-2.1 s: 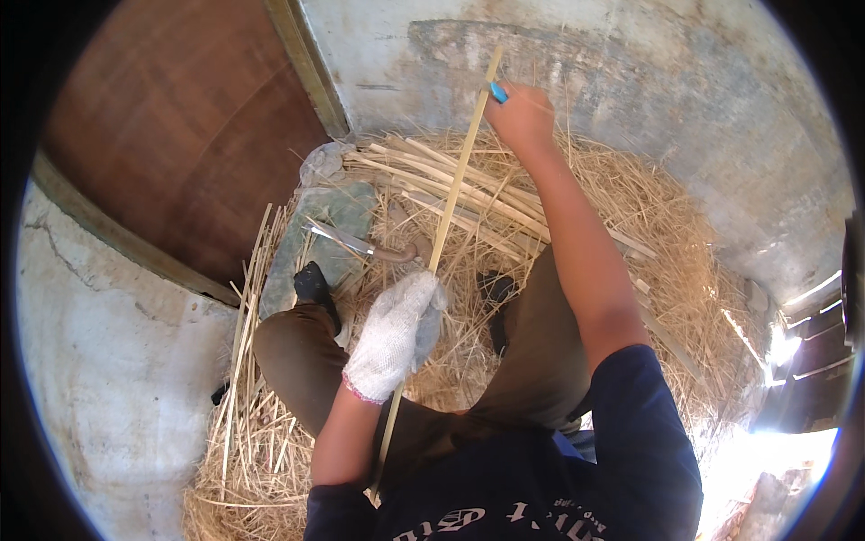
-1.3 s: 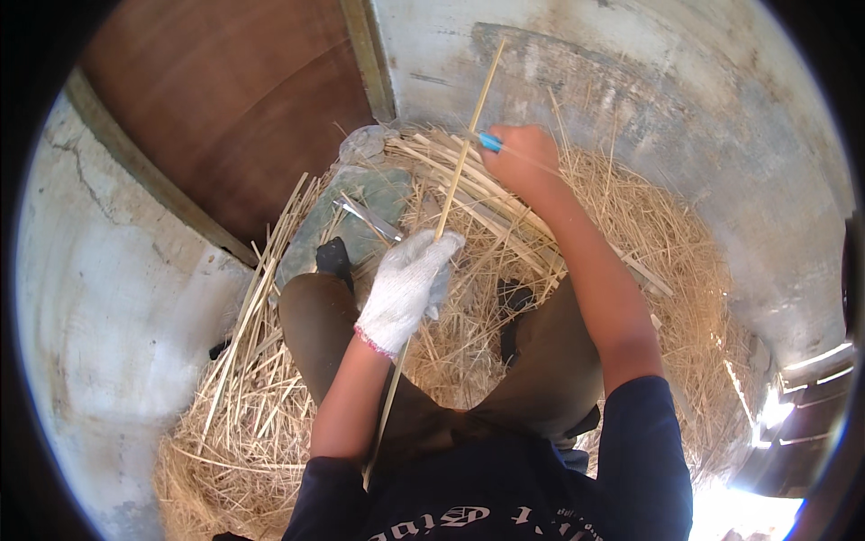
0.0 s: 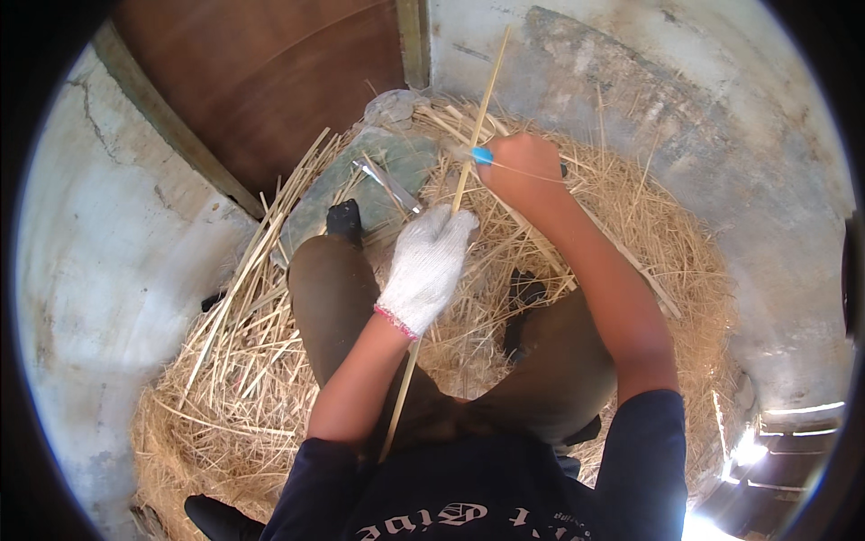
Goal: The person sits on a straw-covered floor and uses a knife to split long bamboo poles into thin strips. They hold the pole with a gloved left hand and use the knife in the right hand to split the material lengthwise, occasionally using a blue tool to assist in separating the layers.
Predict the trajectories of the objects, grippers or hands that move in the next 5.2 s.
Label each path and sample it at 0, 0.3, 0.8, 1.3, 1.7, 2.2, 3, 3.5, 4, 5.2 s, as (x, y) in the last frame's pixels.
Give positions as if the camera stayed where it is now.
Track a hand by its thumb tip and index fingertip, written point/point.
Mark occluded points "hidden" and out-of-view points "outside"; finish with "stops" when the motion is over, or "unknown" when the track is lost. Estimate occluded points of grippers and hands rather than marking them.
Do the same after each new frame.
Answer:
long thin bamboo strip: (453, 216) (464, 229) (503, 252) (484, 224) (438, 209) (448, 212) (524, 261) (510, 252) (461, 217) (475, 213)
blue-handled utility knife: (492, 158) (525, 133) (597, 109) (588, 112) (482, 171) (491, 158) (612, 119) (640, 126) (508, 145) (520, 138)
left hand: (468, 221)/(472, 227) (477, 237)/(474, 236) (506, 272)/(499, 283) (491, 235)/(505, 252) (453, 207)/(462, 226) (463, 213)/(467, 234) (523, 283)/(516, 303) (514, 272)/(518, 289) (470, 215)/(482, 232) (477, 221)/(485, 244)
right hand: (485, 150)/(504, 162) (522, 131)/(531, 139) (595, 122)/(596, 128) (569, 113)/(575, 130) (475, 169)/(492, 173) (493, 157)/(499, 161) (613, 126)/(613, 132) (629, 132)/(629, 140) (497, 147)/(509, 149) (510, 141)/(524, 147)

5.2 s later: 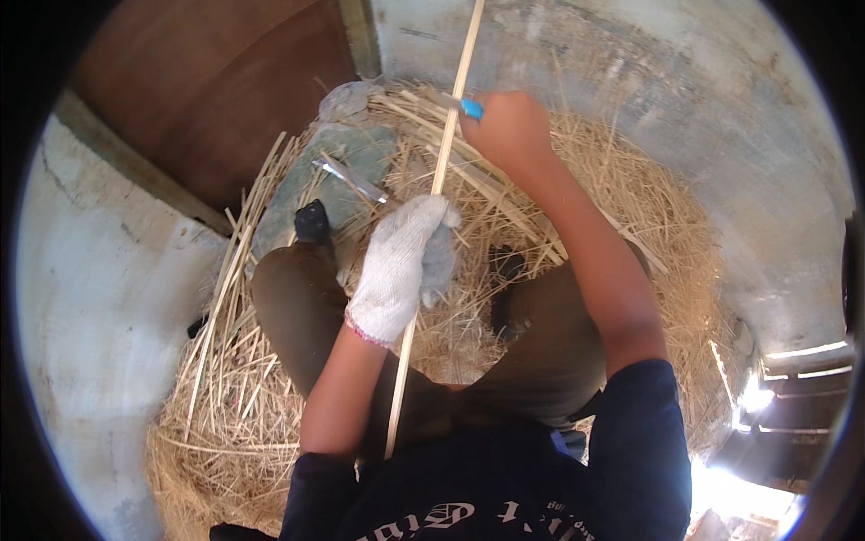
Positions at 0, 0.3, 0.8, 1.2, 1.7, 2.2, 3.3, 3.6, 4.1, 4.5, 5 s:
long thin bamboo strip: (435, 195) (434, 198) (503, 233) (490, 226) (493, 217) (447, 194) (435, 202) (475, 204) (436, 196) (400, 183) (433, 189)
blue-handled utility knife: (477, 111) (480, 103) (576, 62) (620, 109) (567, 94) (509, 109) (462, 125) (531, 85) (469, 139) (434, 190) (457, 136)
left hand: (439, 202)/(450, 225) (439, 210)/(444, 237) (504, 259)/(493, 287) (491, 243)/(495, 267) (496, 235)/(501, 255) (456, 204)/(469, 220) (458, 226)/(459, 242) (473, 223)/(488, 240) (426, 228)/(435, 262) (402, 225)/(408, 254) (429, 229)/(435, 261)
right hand: (466, 116)/(482, 119) (473, 111)/(481, 104) (571, 72)/(575, 80) (599, 80)/(598, 91) (545, 60)/(534, 78) (490, 107)/(495, 115) (471, 110)/(481, 118) (517, 86)/(523, 99) (463, 144)/(472, 143) (428, 194)/(432, 185) (456, 146)/(461, 142)

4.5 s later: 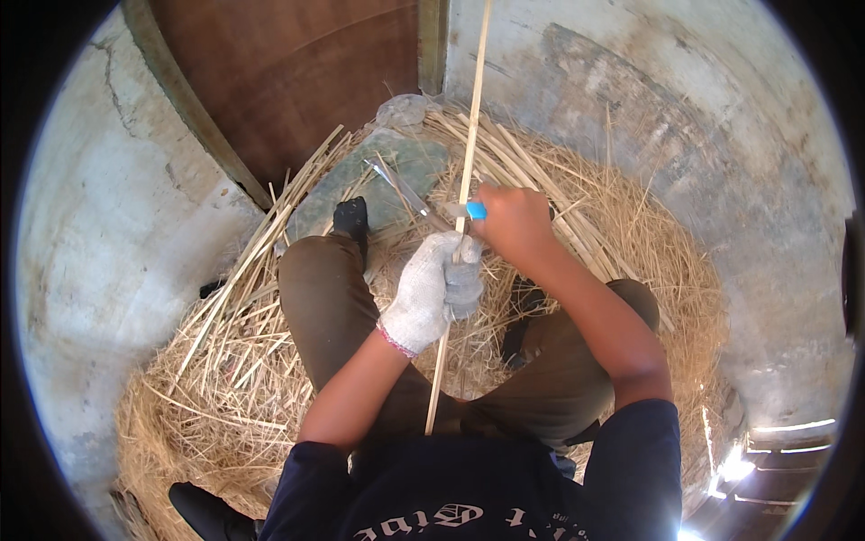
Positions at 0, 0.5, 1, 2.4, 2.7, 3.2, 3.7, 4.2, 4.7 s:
long thin bamboo strip: (464, 196) (490, 209) (467, 212) (292, 197) (318, 208) (422, 328) (442, 189) (470, 173) (484, 176)
blue-handled utility knife: (485, 211) (513, 168) (490, 190) (507, 198) (521, 173) (578, 150) (584, 170) (615, 143) (512, 158)
left hand: (456, 234)/(458, 261) (479, 244)/(479, 273) (468, 244)/(474, 267) (329, 179)/(343, 174) (381, 174)/(410, 167) (424, 402)/(466, 312) (395, 253)/(370, 188) (391, 229)/(371, 215) (472, 196)/(487, 211)
right hand: (478, 214)/(484, 206) (511, 176)/(515, 174) (493, 189)/(497, 187) (470, 202)/(487, 174) (495, 169)/(498, 151) (558, 146)/(550, 136) (569, 170)/(573, 178) (586, 134)/(576, 135) (498, 149)/(508, 148)

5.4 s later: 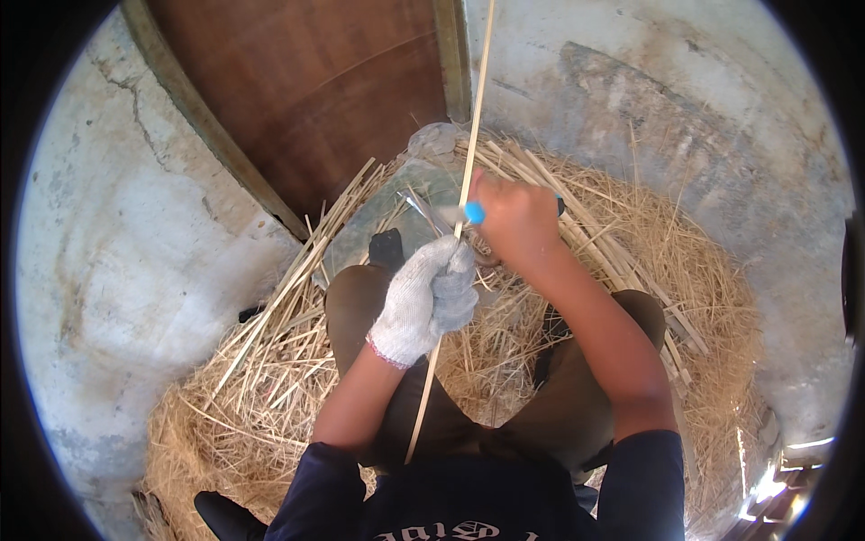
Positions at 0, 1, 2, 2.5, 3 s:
long thin bamboo strip: (459, 227) (491, 249) (481, 273) (458, 267) (503, 275)
blue-handled utility knife: (484, 212) (547, 161) (530, 201) (483, 252) (559, 167)
left hand: (450, 242)/(453, 269) (474, 271)/(472, 300) (475, 278)/(482, 295) (457, 272)/(464, 282) (496, 305)/(494, 316)
right hand: (474, 186)/(488, 200) (545, 149)/(549, 161) (525, 206)/(531, 208) (485, 249)/(489, 248) (564, 173)/(566, 173)

